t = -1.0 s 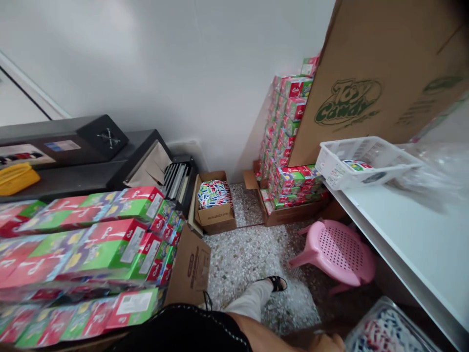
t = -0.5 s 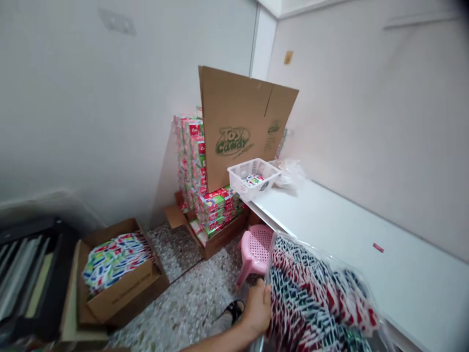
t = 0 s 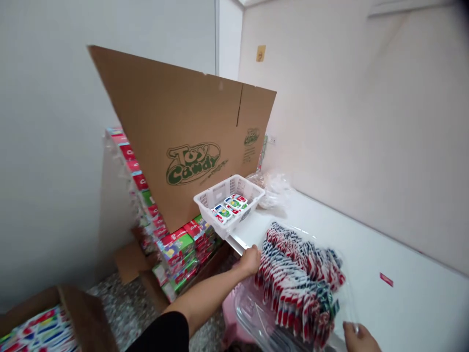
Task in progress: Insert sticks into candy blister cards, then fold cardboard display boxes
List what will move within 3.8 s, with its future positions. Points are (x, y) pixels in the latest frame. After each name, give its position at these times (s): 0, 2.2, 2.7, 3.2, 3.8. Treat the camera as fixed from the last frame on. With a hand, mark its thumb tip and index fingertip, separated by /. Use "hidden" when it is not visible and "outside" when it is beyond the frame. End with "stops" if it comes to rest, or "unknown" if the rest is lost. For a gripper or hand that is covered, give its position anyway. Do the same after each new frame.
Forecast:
small clear tray of candy blister cards: (297, 284) (279, 226) stops
clear tray of candy blister cards: hidden outside outside (317, 265) (273, 233)
right hand: (343, 319)/(346, 333) outside unknown

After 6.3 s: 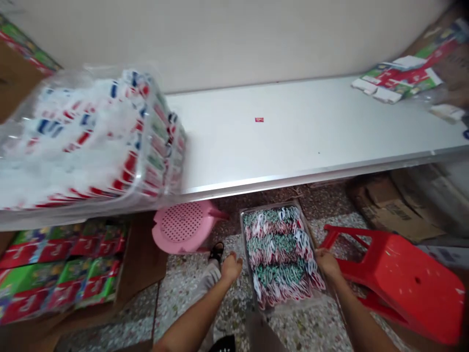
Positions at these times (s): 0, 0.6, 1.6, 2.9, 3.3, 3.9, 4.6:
clear tray of candy blister cards: (281, 254) (279, 257) (282, 257) (389, 284) (34, 73) outside (20, 128)
left hand: (244, 255)/(241, 256) (251, 253)/(246, 252) (247, 247)/(246, 249) (278, 225)/(262, 243) unknown
right hand: (312, 249)/(316, 251) (312, 248)/(315, 247) (306, 250)/(307, 255) unknown

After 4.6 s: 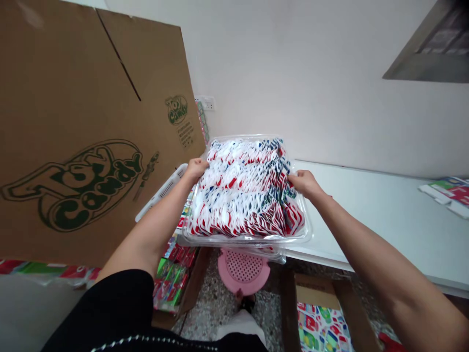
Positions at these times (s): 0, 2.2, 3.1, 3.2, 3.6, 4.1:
clear tray of candy blister cards: (245, 194) (245, 194) (246, 200) (237, 209) (238, 217) (239, 207)
clear tray of candy blister cards: (244, 191) (302, 169) (304, 167) stops
left hand: (209, 160)/(207, 166) (296, 154)/(291, 153) (239, 159)/(231, 153) (218, 181)/(206, 180) (212, 193)/(206, 198) (225, 172)/(217, 178)
right hand: (288, 178)/(291, 181) (311, 166)/(312, 165) unknown

